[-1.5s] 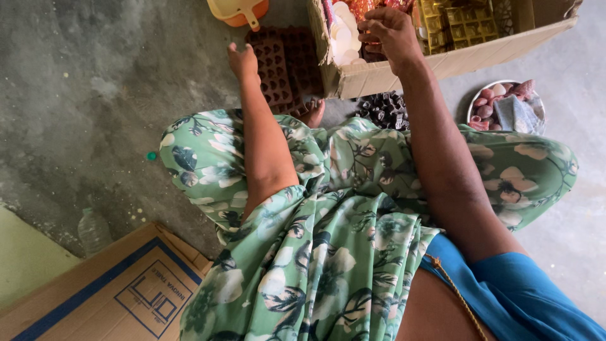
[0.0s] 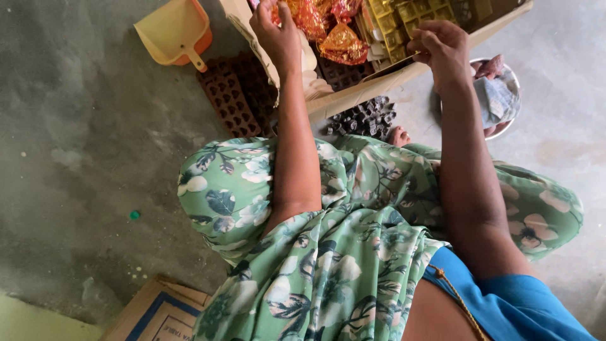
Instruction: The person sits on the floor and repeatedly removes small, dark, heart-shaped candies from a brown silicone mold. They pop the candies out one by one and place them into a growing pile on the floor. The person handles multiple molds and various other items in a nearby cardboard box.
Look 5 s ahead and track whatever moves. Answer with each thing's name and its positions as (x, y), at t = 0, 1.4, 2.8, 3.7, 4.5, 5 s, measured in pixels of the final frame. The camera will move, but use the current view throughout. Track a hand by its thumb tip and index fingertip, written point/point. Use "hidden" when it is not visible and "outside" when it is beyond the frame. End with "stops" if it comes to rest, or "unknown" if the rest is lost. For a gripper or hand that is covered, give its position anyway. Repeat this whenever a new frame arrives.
open cardboard box: (379, 47) (370, 22) (367, 26) (363, 33) stops
bunch of red and orange foil wrappers: (324, 24) outside hidden outside outside outside
stack of white flower-shaped papers: (311, 71) (311, 71) (311, 71) (311, 71) (311, 71) (296, 68)
left hand: (283, 2)/(279, 0) outside outside outside outside outside
right hand: (424, 32)/(420, 27) (356, 11)/(351, 5) unknown

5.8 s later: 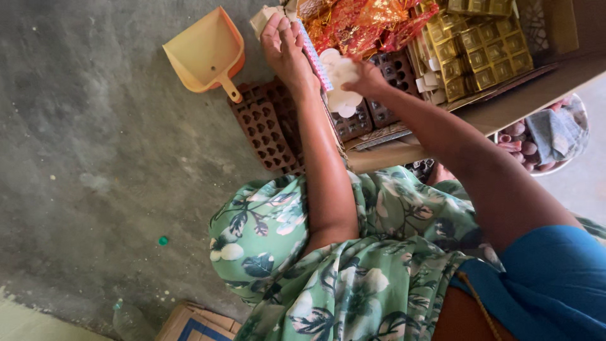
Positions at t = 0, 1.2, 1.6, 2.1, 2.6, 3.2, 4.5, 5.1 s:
stack of white flower-shaped papers: (341, 83) (358, 78) (372, 41) (352, 32) (349, 34) outside (469, 14) (469, 14)
pink patterned paper roll: (314, 57) (316, 67) (324, 83) (298, 37) stops
left hand: (283, 23)/(278, 16) (288, 27)/(284, 18) (306, 20)/(305, 12) (304, 32)/(324, 15) (300, 39)/(317, 30) (313, 28)/(321, 21) (302, 37)/(306, 28) (291, 35)/(298, 19)
right hand: (342, 91)/(351, 60) (369, 81)/(370, 64) (371, 53)/(378, 38) (348, 55)/(349, 29) (347, 52)/(355, 10) outside (374, 96)/(384, 93) (358, 88)/(356, 86)

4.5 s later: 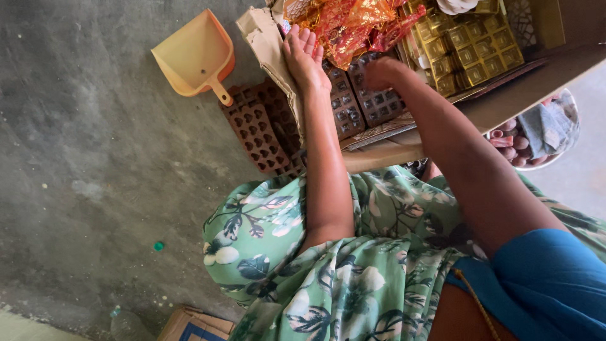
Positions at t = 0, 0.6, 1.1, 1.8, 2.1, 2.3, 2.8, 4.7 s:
open cardboard box: (417, 66) (410, 65) (405, 52) (412, 72) (420, 90) (432, 94) stops
small red foil wrapper: hidden hidden hidden (384, 64) (397, 112) (397, 112) (397, 112) hidden
left hand: (289, 35)/(293, 26) (278, 33)/(284, 17) (282, 33)/(289, 19) (282, 23)/(288, 9) (292, 19)/(296, 5) (322, 15)/(324, 6) (320, 10)/(322, 3) (305, 17)/(306, 7)
right hand: (366, 90)/(375, 87) (349, 83)/(347, 81) (322, 76)/(324, 60) (428, 64)/(422, 56) (444, 120)/(439, 118) (453, 92)/(450, 91) (421, 173)/(423, 174) outside

